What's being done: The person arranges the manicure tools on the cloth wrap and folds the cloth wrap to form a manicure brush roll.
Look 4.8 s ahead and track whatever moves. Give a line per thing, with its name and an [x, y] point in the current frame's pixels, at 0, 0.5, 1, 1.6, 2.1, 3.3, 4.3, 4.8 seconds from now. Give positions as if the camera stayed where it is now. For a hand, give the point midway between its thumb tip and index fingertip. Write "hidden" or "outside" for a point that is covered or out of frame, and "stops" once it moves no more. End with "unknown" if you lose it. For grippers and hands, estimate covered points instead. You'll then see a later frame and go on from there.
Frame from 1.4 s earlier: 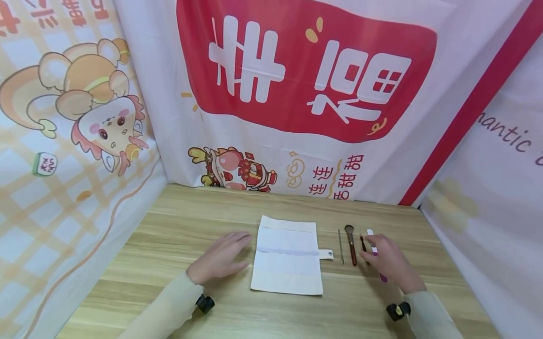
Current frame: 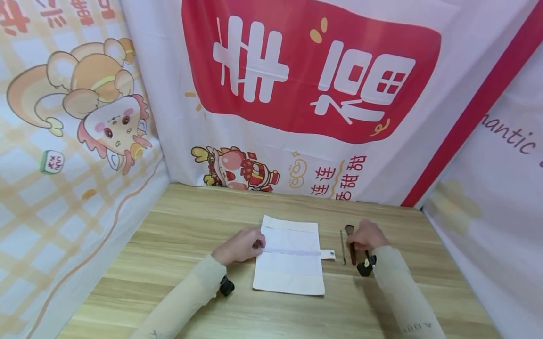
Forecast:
fluffy brush with dark red handle: [351, 244] [354, 234] [335, 226] [286, 222] [271, 226] [269, 240] [267, 249] [267, 251]
right hand: [347, 242] [350, 235] [330, 224] [282, 221] [267, 224] [267, 227] [266, 237] [267, 238]

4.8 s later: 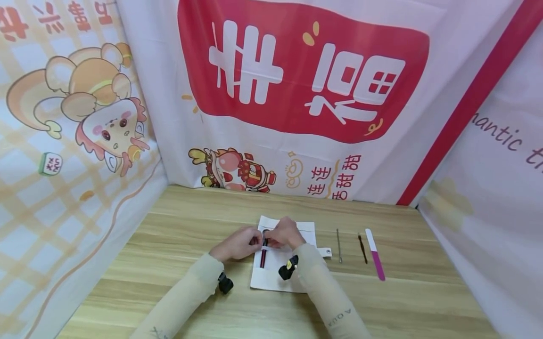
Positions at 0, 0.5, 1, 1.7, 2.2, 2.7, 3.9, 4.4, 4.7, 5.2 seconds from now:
fluffy brush with dark red handle: [264, 250] [262, 261] stops
thin metal cuticle pusher: [339, 246] [339, 246] [339, 246] [339, 246] [340, 245] [340, 243] [277, 224] [276, 233] [277, 236] [276, 243]
left hand: [257, 246] [264, 245] [269, 246] stops
right hand: [264, 237] [305, 229] [340, 238] [337, 245] [335, 243] [335, 242] [273, 221] [273, 230] [273, 234] [275, 238]

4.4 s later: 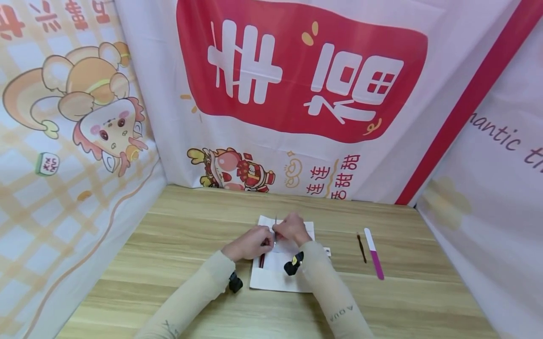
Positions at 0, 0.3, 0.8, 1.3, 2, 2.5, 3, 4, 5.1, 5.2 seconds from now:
thin metal cuticle pusher: [275, 233] [276, 237] [275, 244] [275, 244] [276, 251] [271, 264] stops
pink and white nail file: [374, 252] [374, 252] [374, 252] [374, 252] [374, 252] [374, 252] [374, 252] [374, 253] [329, 223] [319, 221]
left hand: [268, 247] [268, 248] [268, 247] [268, 247] [269, 247] [274, 246] [278, 248] stops
right hand: [272, 230] [273, 234] [274, 238] [273, 234] [275, 238] [330, 229] [373, 244] [370, 250] [324, 218] [315, 214]

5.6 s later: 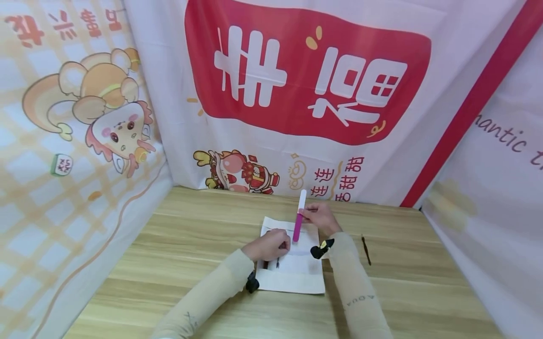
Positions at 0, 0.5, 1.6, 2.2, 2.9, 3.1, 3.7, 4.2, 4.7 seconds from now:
pink and white nail file: [300, 217] [294, 223] [291, 240] [291, 241] [291, 245] [290, 247] [290, 250] stops
left hand: [283, 250] [284, 250] [283, 249] [279, 268] stops
right hand: [296, 211] [290, 219] [289, 234] [287, 218] [286, 223] [286, 225] [286, 234] stops

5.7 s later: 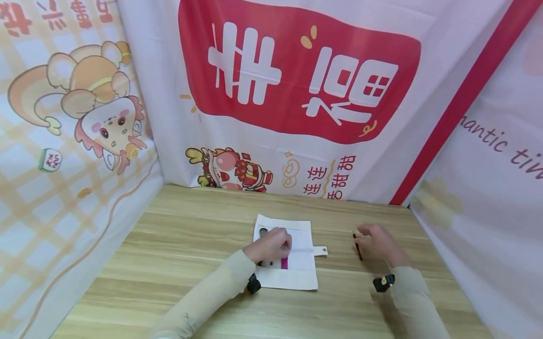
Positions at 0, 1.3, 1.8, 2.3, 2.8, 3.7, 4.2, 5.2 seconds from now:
slim brown nail tool: [357, 246] [358, 245] [345, 240] [314, 231] [296, 230] [295, 246] [296, 251] [300, 239]
left hand: [284, 250] [287, 250] [287, 249] [287, 249] [288, 248] [288, 247] [287, 246] [262, 231]
right hand: [351, 234] [352, 238] [341, 226] [310, 218] [292, 218] [290, 233] [293, 237] [301, 283]

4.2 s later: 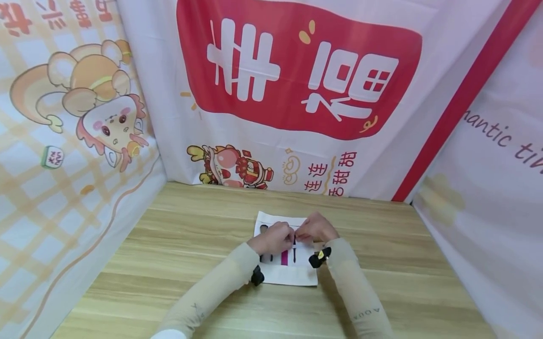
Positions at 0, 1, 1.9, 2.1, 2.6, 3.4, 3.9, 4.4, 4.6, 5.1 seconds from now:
white cloth wrap: [287, 251] [283, 250] [286, 248] [287, 247] [289, 244] [292, 245] [291, 245] [291, 244] [290, 244] [291, 238]
slim brown nail tool: [294, 247] [294, 234] stops
left hand: [287, 242] [262, 228] [255, 234] [252, 241] [252, 264] [251, 271] [253, 261] [251, 263] [252, 261] [254, 249]
right hand: [293, 233] [300, 279] [303, 278] [307, 271] [313, 248] [311, 243] [314, 267] [314, 270] [313, 268] [313, 257]

